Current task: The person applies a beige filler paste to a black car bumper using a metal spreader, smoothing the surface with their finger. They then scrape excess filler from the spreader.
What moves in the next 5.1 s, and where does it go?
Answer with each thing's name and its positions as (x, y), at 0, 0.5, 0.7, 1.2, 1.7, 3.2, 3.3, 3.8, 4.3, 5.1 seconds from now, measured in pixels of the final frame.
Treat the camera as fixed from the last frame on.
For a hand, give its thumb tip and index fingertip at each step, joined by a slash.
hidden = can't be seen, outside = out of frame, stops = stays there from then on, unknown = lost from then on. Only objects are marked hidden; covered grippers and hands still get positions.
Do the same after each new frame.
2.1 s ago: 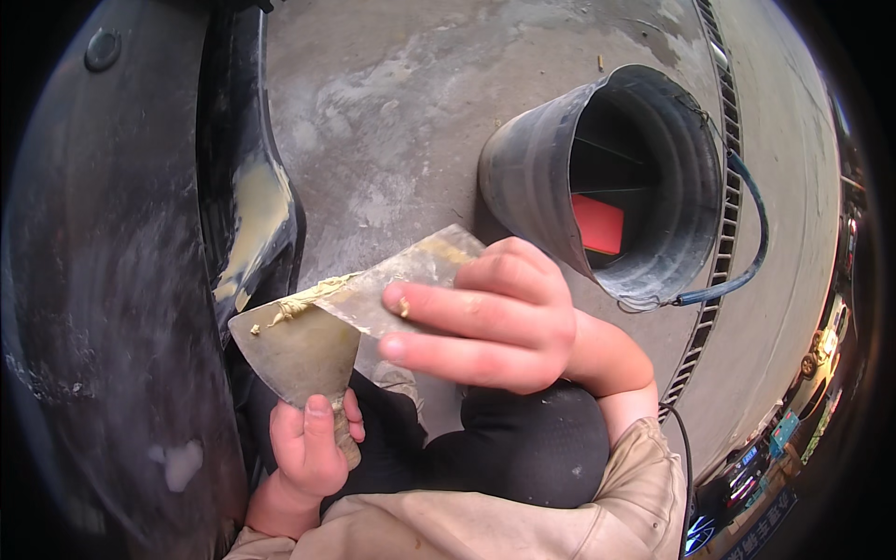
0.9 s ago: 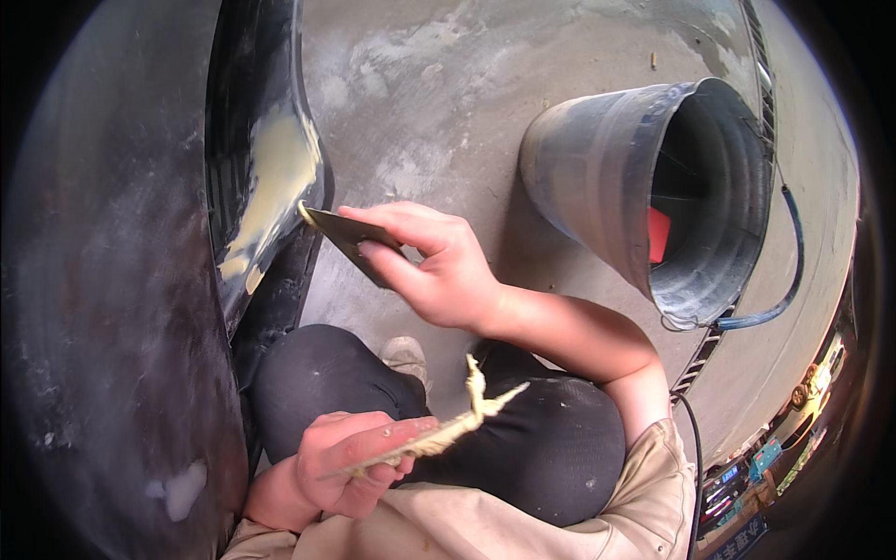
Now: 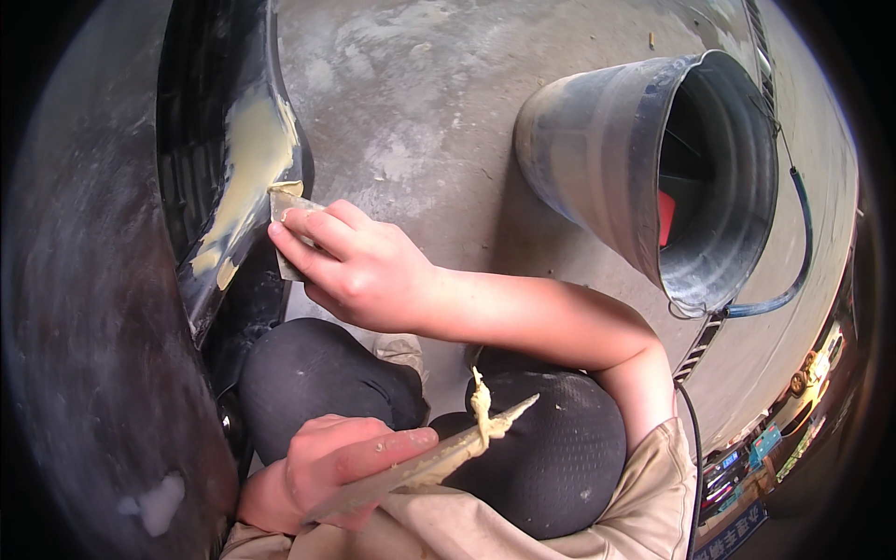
metal putty knife with handle: (413, 468) (403, 461) (410, 465) (395, 466) (397, 462) (344, 386) (315, 401) (285, 344) (295, 351) (429, 419)
rectangular metal spreader: (301, 235) (301, 206) (307, 222) (306, 162) (311, 219) (489, 332) (439, 368) (448, 196) (429, 238) (287, 251)
left hand: (390, 480)/(423, 430) (389, 473)/(416, 426) (388, 475)/(420, 429) (385, 479)/(411, 428) (382, 478)/(411, 426) (328, 438)/(365, 389) (325, 440)/(363, 397) (305, 407)/(328, 362) (311, 403)/(354, 407) (399, 452)/(422, 401)
right hand: (322, 276)/(277, 230) (328, 238)/(289, 197) (318, 256)/(284, 219) (344, 208)/(304, 166) (321, 253)/(283, 216) (489, 336)/(436, 302) (493, 358)/(465, 368) (456, 139)/(444, 133) (423, 197)/(444, 182) (268, 218)/(270, 204)

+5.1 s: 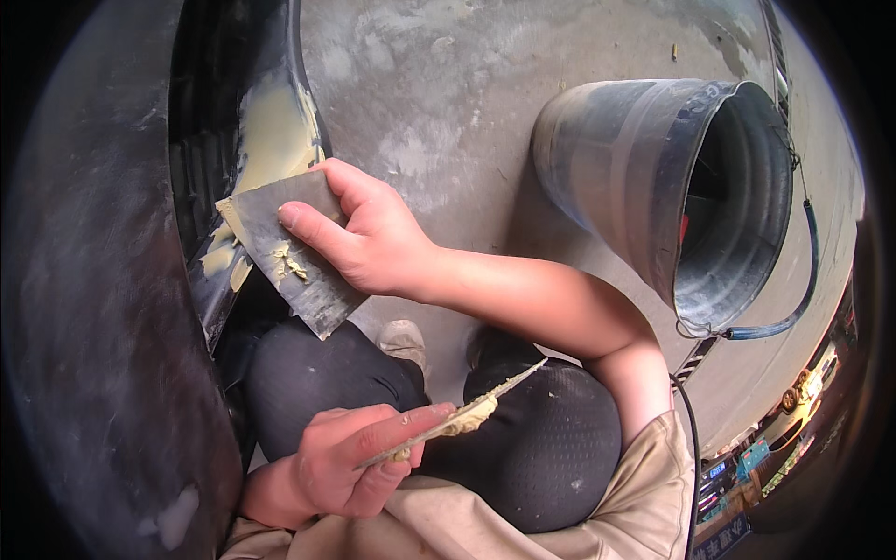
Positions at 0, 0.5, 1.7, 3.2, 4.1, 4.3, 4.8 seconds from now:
metal putty knife with handle: (441, 426) (437, 423) (407, 423) (456, 469) (459, 418) stops
rectangular metal spreader: (301, 248) (308, 233) (332, 209) (442, 420) (375, 265) (376, 269) (375, 291)
left hand: (410, 456)/(436, 408) (407, 455)/(430, 410) (395, 456)/(414, 423) (390, 481)/(425, 420) (424, 451)/(425, 449) stops
right hand: (283, 213)/(284, 197) (289, 213)/(339, 202) (315, 185)/(366, 181) (362, 383)/(394, 390) (344, 257)/(315, 156) (342, 261)/(309, 163) (341, 287)/(286, 193)

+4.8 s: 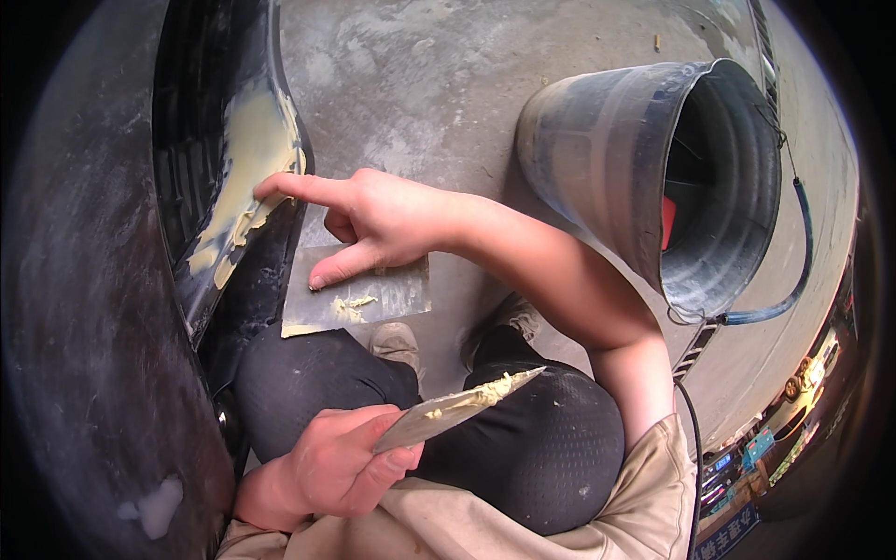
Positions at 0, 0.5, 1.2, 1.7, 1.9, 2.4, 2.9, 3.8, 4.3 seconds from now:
metal putty knife with handle: (445, 413) (449, 413) (456, 417) (470, 429) (474, 429) (473, 433) (477, 436) (495, 459) (435, 445)
rectangular metal spreader: (358, 288) (349, 319) (348, 356) (343, 325) (358, 287) (346, 311) (351, 354) (335, 319) (335, 292)
left hand: (414, 450)/(415, 445) (414, 451)/(430, 417) (420, 454)/(442, 410) (423, 459)/(455, 417) (422, 460)/(460, 415) (428, 462)/(462, 415) (431, 465)/(469, 418) (435, 474)/(470, 448) (387, 484)/(397, 493)
right hand: (325, 285)/(270, 196) (318, 316)/(250, 217) (312, 360)/(218, 245) (312, 321)/(240, 172) (326, 283)/(278, 161) (321, 310)/(254, 212) (316, 357)/(228, 231) (309, 316)/(295, 173) (318, 285)/(318, 157)

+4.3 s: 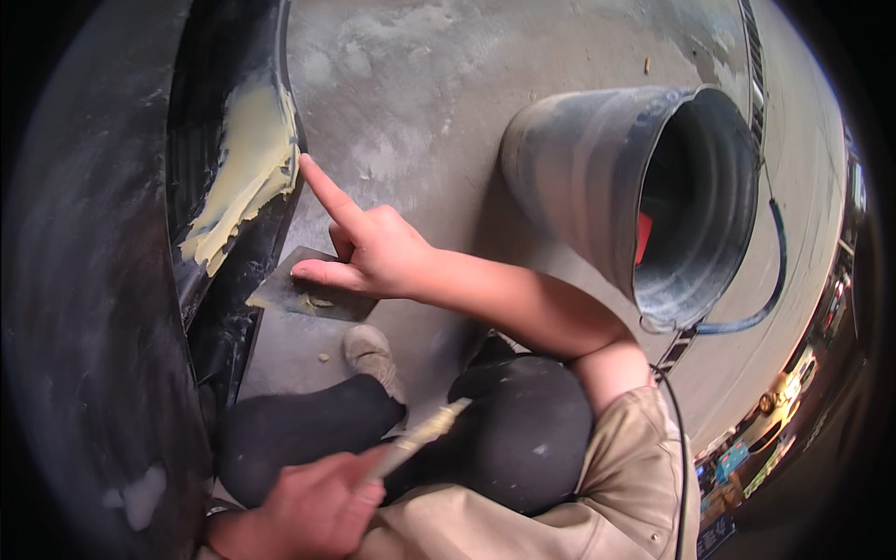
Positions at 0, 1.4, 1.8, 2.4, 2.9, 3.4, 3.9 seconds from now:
metal putty knife with handle: (413, 442) (339, 475) (327, 480) (314, 478) stops
rectangular metal spreader: (319, 288) (276, 328) (271, 344) (266, 360) (268, 320) (270, 326) (272, 352)
left hand: (366, 479)/(375, 490) (322, 493)/(334, 490) (316, 493)/(326, 495) (304, 495)/(314, 495) (298, 499)/(311, 485) stops
right hand: (303, 281)/(312, 155) (259, 317)/(248, 192) (254, 338)/(233, 210) (248, 355)/(209, 244) (257, 314)/(265, 186) (259, 316)/(247, 201) (258, 345)/(218, 244)

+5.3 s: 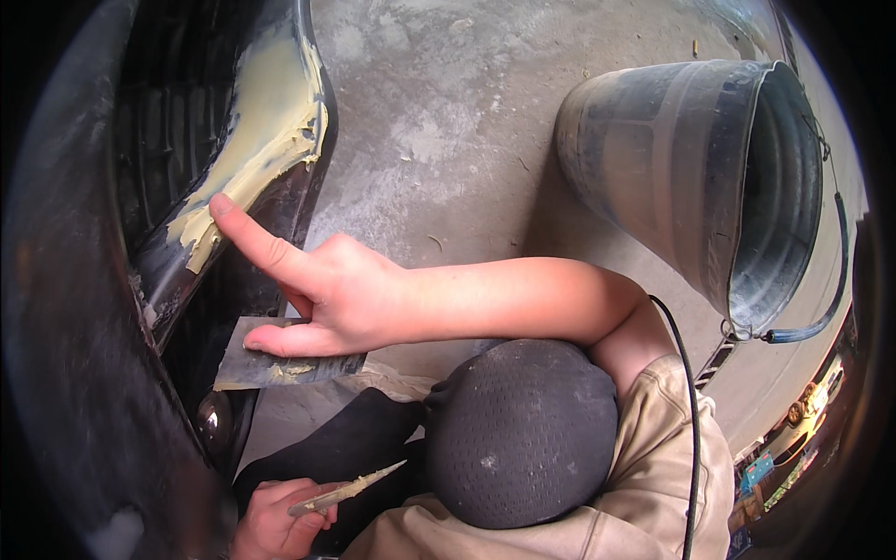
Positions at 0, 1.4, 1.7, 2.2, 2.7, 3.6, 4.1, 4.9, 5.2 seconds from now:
metal putty knife with handle: (340, 493) (338, 494) (339, 493) (353, 494) (348, 488) (363, 481) (372, 484) stops
rectangular metal spreader: (291, 353) (322, 289) (313, 314) (302, 348) (292, 370) (313, 297) (309, 338) (306, 392) (313, 409)
left hand: (326, 514)/(342, 494) (321, 514)/(338, 497) (320, 513)/(337, 500) (331, 511)/(337, 513) (325, 505)/(335, 502) (327, 506)/(337, 499) (339, 505)/(344, 505) (342, 507)/(341, 509) (346, 503)/(350, 503)
right hand: (270, 340)/(227, 192) (307, 273)/(316, 130) (298, 299)/(294, 147) (282, 340)/(251, 189) (271, 367)/(218, 229) (298, 287)/(303, 132) (286, 326)/(260, 164) (277, 387)/(196, 241) (281, 410)/(162, 285)

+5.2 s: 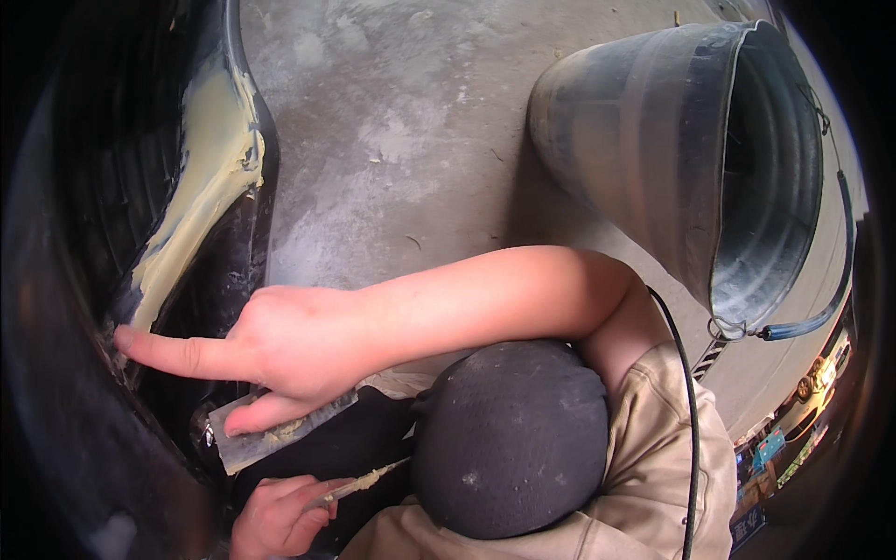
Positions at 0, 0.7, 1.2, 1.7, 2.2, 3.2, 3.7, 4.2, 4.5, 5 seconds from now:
metal putty knife with handle: (356, 484) (361, 491) (356, 491) (346, 483) (334, 485) stops
rectangular metal spreader: (280, 423) (285, 333) (277, 374) (273, 401) (300, 283) (327, 296) (345, 303) (327, 283) (344, 302) (325, 296)
left hand: (328, 506)/(334, 506) (324, 512)/(333, 507) (321, 517)/(325, 515) (318, 510)/(320, 508) (306, 509)/(310, 510) (318, 505)/(326, 502) (316, 498)/(326, 495) (314, 501)/(326, 498) stops
right hand: (256, 423)/(137, 323) (270, 322)/(233, 180) (258, 367)/(200, 232) (278, 402)/(173, 307) (286, 268)/(280, 116) (301, 280)/(266, 133) (315, 285)/(250, 164) (301, 263)/(259, 130) (320, 288)/(257, 175) (294, 276)/(246, 140)

